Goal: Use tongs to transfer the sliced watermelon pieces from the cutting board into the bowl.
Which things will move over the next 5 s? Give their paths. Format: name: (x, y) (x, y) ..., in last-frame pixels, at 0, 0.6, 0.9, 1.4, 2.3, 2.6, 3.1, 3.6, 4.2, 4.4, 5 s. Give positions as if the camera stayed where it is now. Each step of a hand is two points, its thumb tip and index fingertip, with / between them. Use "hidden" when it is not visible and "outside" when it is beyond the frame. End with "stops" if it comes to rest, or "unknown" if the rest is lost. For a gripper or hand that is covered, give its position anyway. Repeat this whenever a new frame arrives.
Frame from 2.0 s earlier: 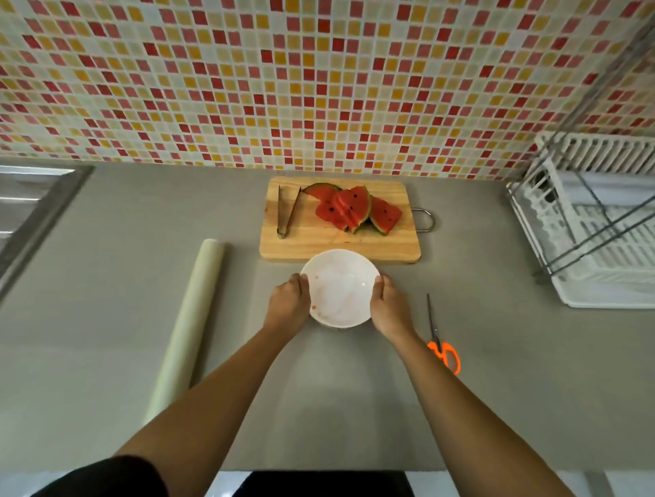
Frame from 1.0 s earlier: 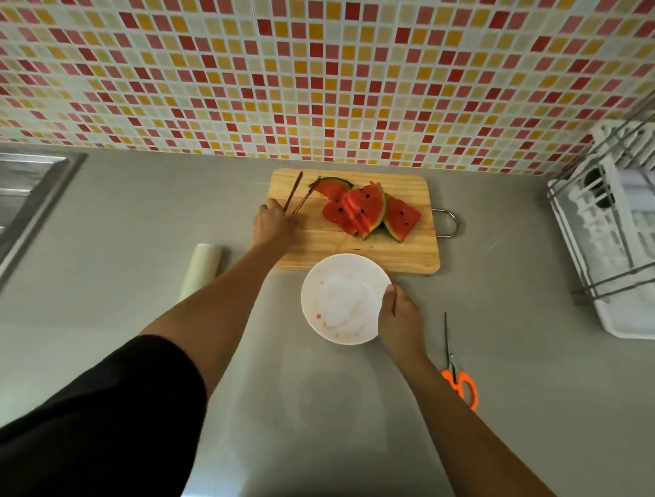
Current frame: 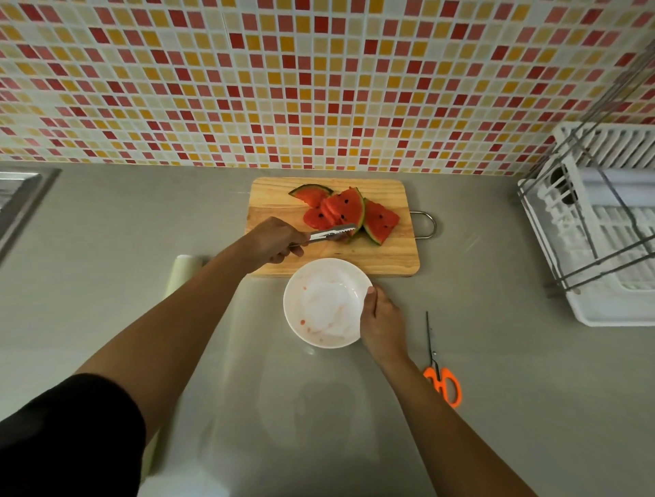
metal tongs: (320, 236) (320, 223) (325, 221) (334, 214) (328, 211) (269, 261) (286, 297) (299, 236) (308, 221) (291, 251) (297, 274)
large watermelon slice: (348, 208) (349, 208) (353, 205) (361, 200) (368, 189) (331, 255) (328, 316) (327, 322) stops
large watermelon slice: (333, 214) (333, 214) (333, 214) (333, 214) (333, 214) (333, 214) (333, 214) (333, 214) (341, 215) (328, 269) (328, 308)
left hand: (305, 239)/(305, 249) (308, 223)/(309, 230) (313, 221)/(312, 232) (325, 214)/(319, 221) (313, 216)/(313, 222) (251, 260)/(256, 269) (272, 285)/(264, 287) (287, 236)/(283, 243) (291, 227)/(294, 233) (268, 243)/(276, 250) (287, 255)/(271, 260)

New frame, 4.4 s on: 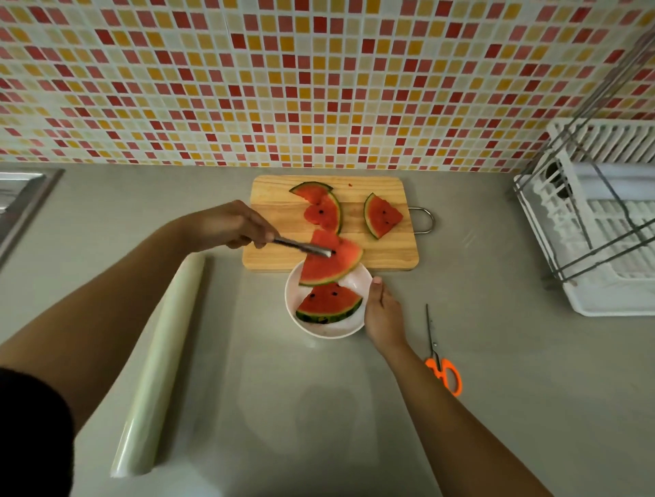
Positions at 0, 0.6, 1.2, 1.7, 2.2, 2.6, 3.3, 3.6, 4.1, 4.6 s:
metal tongs: (293, 244) (299, 267) (342, 217) (328, 210) (284, 209) (269, 253) (281, 230) (283, 217) (301, 215) (286, 281)
large watermelon slice: (330, 259) (330, 295) (346, 281) stops
triangular watermelon slice: (381, 215) (381, 215) (381, 215) (369, 212) (334, 209) (318, 289) stops
notched watermelon slice: (325, 214) (325, 214) (325, 214) (325, 214) (325, 214) (325, 214) (325, 214) (326, 211) (339, 207) (333, 286)
left hand: (271, 236)/(278, 244) (289, 248)/(273, 253) (334, 218)/(330, 225) (315, 211)/(312, 217) (265, 211)/(269, 216) (252, 255)/(258, 250) (264, 230)/(266, 236) (273, 220)/(270, 228) (283, 218)/(282, 223) (265, 280)/(262, 290)

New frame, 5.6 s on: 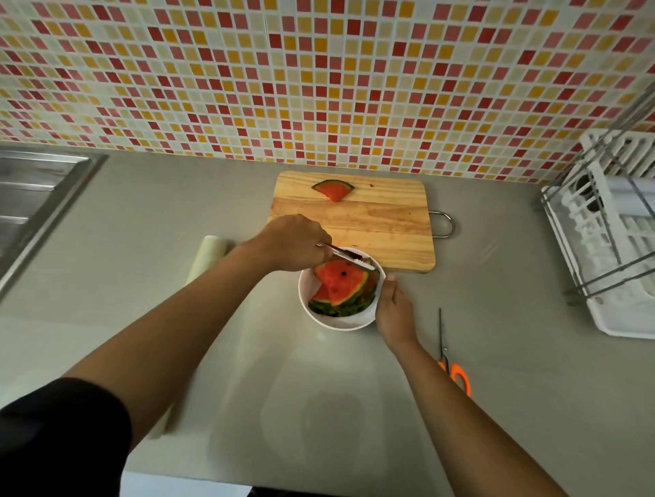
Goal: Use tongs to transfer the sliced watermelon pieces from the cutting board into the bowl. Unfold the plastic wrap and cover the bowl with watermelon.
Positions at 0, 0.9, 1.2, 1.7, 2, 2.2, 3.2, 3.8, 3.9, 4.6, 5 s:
metal tongs: (341, 253) (294, 199) (303, 195) (314, 214) (321, 203) (317, 203) (307, 292) (285, 272) (287, 240) (300, 203) (298, 210)
small watermelon slice: (334, 190) (334, 190) (343, 194) (350, 194) (350, 194) (350, 190) (346, 367) stops
left hand: (330, 246)/(327, 250) (286, 202)/(287, 208) (287, 196)/(290, 201) (305, 221)/(301, 206) (310, 207)/(313, 201) (306, 206)/(309, 202) (288, 295)/(300, 276) (278, 283)/(289, 256) (271, 251)/(275, 233) (304, 218)/(283, 210) (296, 254)/(316, 272)

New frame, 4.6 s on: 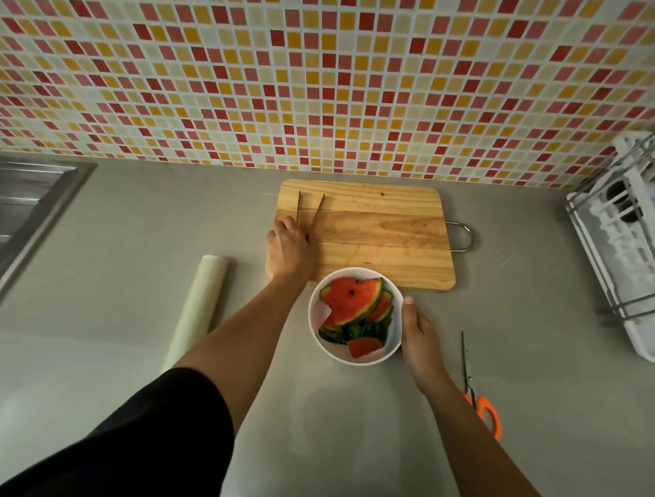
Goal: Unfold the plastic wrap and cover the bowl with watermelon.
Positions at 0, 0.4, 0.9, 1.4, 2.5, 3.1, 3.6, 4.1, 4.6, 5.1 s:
white bowl: (356, 316) (355, 314) (356, 362) (357, 355) (357, 378) stops
roll of plastic wrap: (190, 332) (190, 332) (190, 332) (180, 364) (352, 370) (345, 389) (310, 352) (316, 312) (330, 252) (332, 247)
left hand: (310, 232)/(288, 224) (305, 278)/(326, 295) (302, 329)/(328, 343) (195, 305)/(188, 323) (359, 277)/(372, 254) (359, 299)/(351, 257) (325, 273)/(318, 255) (319, 232)/(331, 230) (320, 162)/(346, 180) (348, 188)/(322, 188)
right hand: (407, 298)/(381, 309) (407, 299)/(385, 318) (412, 347)/(396, 375) (411, 339)/(390, 351) (420, 193)/(419, 190) (425, 181)/(413, 183) (373, 246)/(368, 260) (366, 274)/(371, 281) (380, 319)/(382, 316) (350, 352)/(356, 358)

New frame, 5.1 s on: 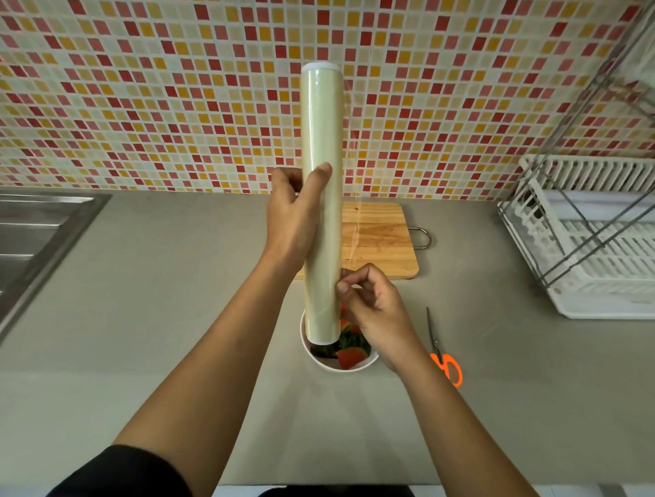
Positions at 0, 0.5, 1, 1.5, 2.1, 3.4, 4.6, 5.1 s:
roll of plastic wrap: (322, 205) (312, 200) (318, 189) (327, 252) (353, 317) (360, 334) (360, 323) (354, 305)
left hand: (330, 168)/(314, 176) (308, 173)/(297, 158) (314, 162)/(306, 148) (329, 208)/(326, 202) (345, 267)/(362, 269) (387, 305)/(354, 304) (366, 286)/(362, 307) (357, 272)/(350, 288)
right hand: (337, 285)/(342, 288) (355, 265)/(363, 260) (359, 286)/(363, 295) (409, 289)/(387, 295) (385, 271)/(382, 293) (387, 296)/(383, 309) (401, 267)/(374, 288) (392, 297)/(386, 321)

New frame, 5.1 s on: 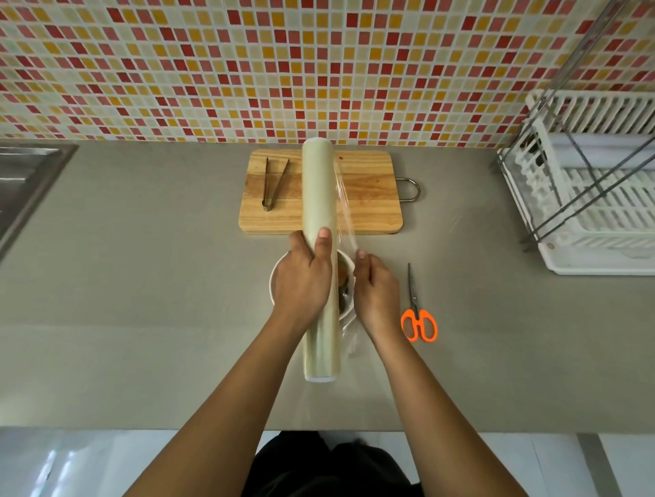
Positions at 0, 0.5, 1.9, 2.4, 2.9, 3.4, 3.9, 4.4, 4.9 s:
roll of plastic wrap: (320, 260) (325, 265) (340, 286) (325, 292) (305, 286) (287, 297) (267, 295) (262, 297) (257, 295)
left hand: (320, 224)/(317, 242) (350, 241)/(317, 247) (346, 250)/(339, 261) (346, 270)/(320, 258) (325, 261)/(291, 250) (287, 268)/(275, 259) (269, 268)/(268, 279) (256, 267)/(259, 283) (265, 267)/(257, 276)
right hand: (363, 252)/(355, 277) (386, 230)/(357, 247) (394, 231)/(386, 237) (383, 243)/(378, 252) (376, 248)/(371, 255) (375, 247)/(371, 255) stops

